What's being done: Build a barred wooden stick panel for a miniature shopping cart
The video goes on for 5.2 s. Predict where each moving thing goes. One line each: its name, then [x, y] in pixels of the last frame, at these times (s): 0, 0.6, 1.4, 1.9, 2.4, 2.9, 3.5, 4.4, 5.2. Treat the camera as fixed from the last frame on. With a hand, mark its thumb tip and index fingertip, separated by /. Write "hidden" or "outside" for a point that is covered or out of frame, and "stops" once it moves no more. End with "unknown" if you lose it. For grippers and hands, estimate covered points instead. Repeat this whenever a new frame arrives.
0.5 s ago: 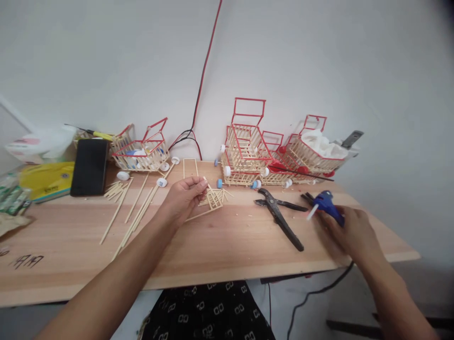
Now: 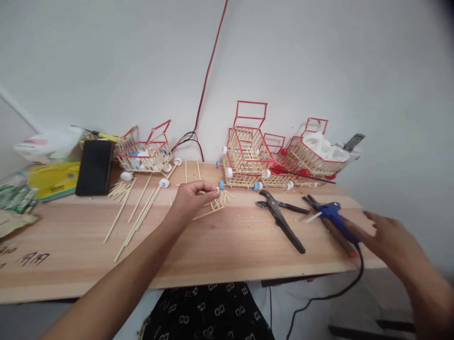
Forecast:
left hand: [222, 194]/[217, 193] [221, 196]/[219, 196] [192, 200]/[193, 203] [200, 192]/[199, 197] stops

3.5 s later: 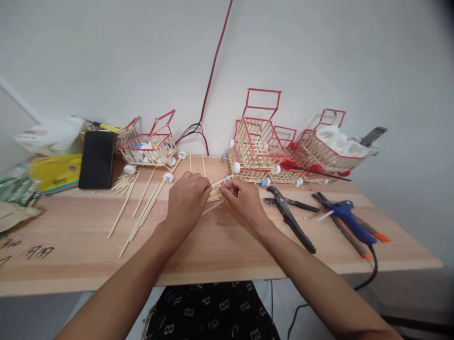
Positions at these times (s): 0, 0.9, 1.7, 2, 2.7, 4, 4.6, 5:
short wooden stick: [221, 190] [221, 191] [222, 190] [219, 188] [222, 178] [241, 190] [233, 189] [223, 170]
barred wooden stick panel: [208, 197] [208, 198] [207, 198] [207, 194] [209, 184] [224, 194] [217, 190] [211, 177]
left hand: [210, 187]/[208, 193] [209, 188]/[208, 194] [209, 187]/[207, 194] [205, 185]/[205, 190] [202, 174]/[201, 176] [217, 182]/[214, 182] [209, 178]/[208, 179] [202, 166]/[199, 167]
right hand: [222, 188]/[224, 193] [223, 189]/[225, 196] [225, 187]/[226, 195] [238, 176]/[239, 178] [245, 171]/[235, 176] [248, 197]/[239, 195] [237, 203]/[233, 199] [236, 192]/[233, 198]

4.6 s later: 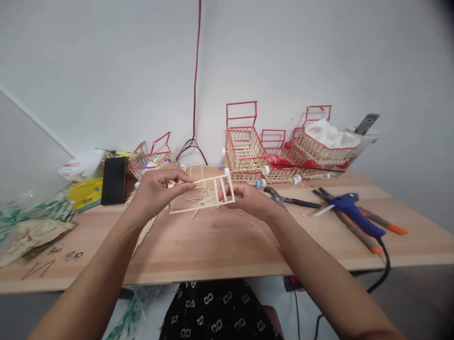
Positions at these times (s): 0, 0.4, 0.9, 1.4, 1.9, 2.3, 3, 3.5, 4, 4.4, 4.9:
short wooden stick: [216, 192] [209, 177] [224, 191] [225, 199] [216, 193] [212, 193] [216, 197] [215, 197] [214, 199] stops
barred wooden stick panel: [202, 195] [198, 184] [211, 195] [213, 203] [204, 199] [203, 199] [204, 203] [204, 202] [202, 205] stops
left hand: [193, 185]/[193, 186] [189, 175]/[188, 176] [204, 186]/[204, 187] [207, 194]/[206, 195] [198, 189]/[198, 192] [197, 190]/[197, 194] [200, 193]/[199, 198] [199, 193]/[200, 198] [200, 195]/[201, 199] stops
right hand: [222, 204]/[220, 202] [222, 195]/[223, 201] [220, 192]/[218, 195] [213, 200]/[215, 204] [226, 186]/[229, 189] [223, 188]/[228, 193] [223, 193]/[228, 198] [222, 193]/[227, 197] [216, 197]/[220, 202] stops

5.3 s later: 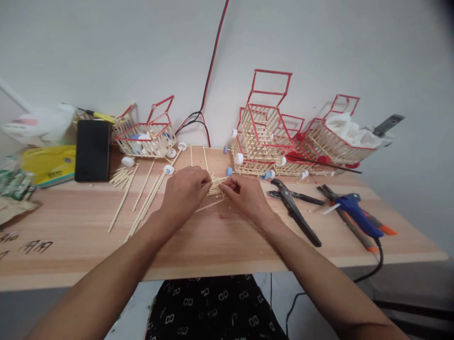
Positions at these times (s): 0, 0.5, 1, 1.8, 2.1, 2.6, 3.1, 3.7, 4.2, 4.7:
short wooden stick: [221, 189] [216, 182] [209, 170] [212, 169] [211, 170] [215, 172] [218, 174] [218, 182] [217, 181] [218, 187]
barred wooden stick panel: [208, 195] [206, 188] [201, 176] [202, 175] [202, 176] [205, 177] [207, 179] [208, 186] [207, 185] [207, 190]
left hand: [207, 182]/[208, 187] [201, 176]/[202, 180] [193, 165]/[194, 169] [195, 165]/[197, 169] [195, 165]/[196, 168] [198, 167]/[199, 171] [202, 169]/[203, 173] [203, 175]/[204, 179] [203, 174]/[204, 177] [204, 180]/[205, 183]
right hand: [222, 187]/[227, 192] [240, 167]/[241, 169] [222, 181]/[220, 185] [218, 184]/[216, 187] [223, 180]/[222, 183] [219, 184]/[218, 189] [223, 180]/[217, 180] [242, 166]/[234, 170] [235, 173]/[230, 178] [230, 181]/[227, 189]

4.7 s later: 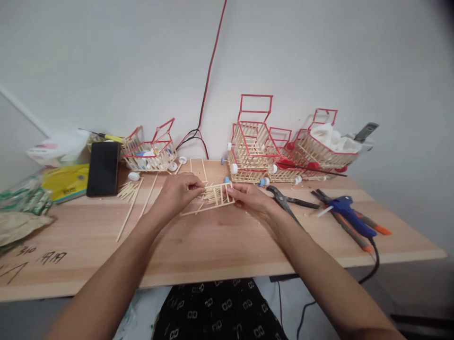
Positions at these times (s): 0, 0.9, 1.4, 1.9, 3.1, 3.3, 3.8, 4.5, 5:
short wooden stick: [216, 195] [217, 199] [217, 197] [216, 189] [211, 184] [210, 184] [219, 178] [223, 170] [215, 174]
barred wooden stick panel: [206, 198] [207, 201] [208, 200] [207, 194] [202, 189] [201, 189] [206, 179] [212, 169] [203, 174]
left hand: [203, 189]/[204, 192] [206, 192]/[206, 194] [206, 190]/[206, 193] [205, 184]/[204, 187] [198, 180]/[198, 184] [199, 181]/[199, 184] [195, 168]/[190, 148] [217, 181]/[216, 180] [219, 183]/[216, 185]

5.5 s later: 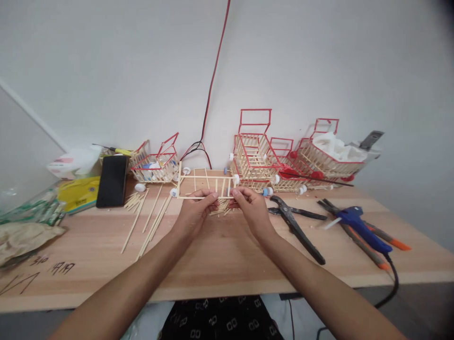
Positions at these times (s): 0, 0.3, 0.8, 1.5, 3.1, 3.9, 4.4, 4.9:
left hand: [221, 195]/[217, 196] [220, 194]/[216, 199] [221, 195]/[216, 199] [202, 184]/[202, 188] unknown

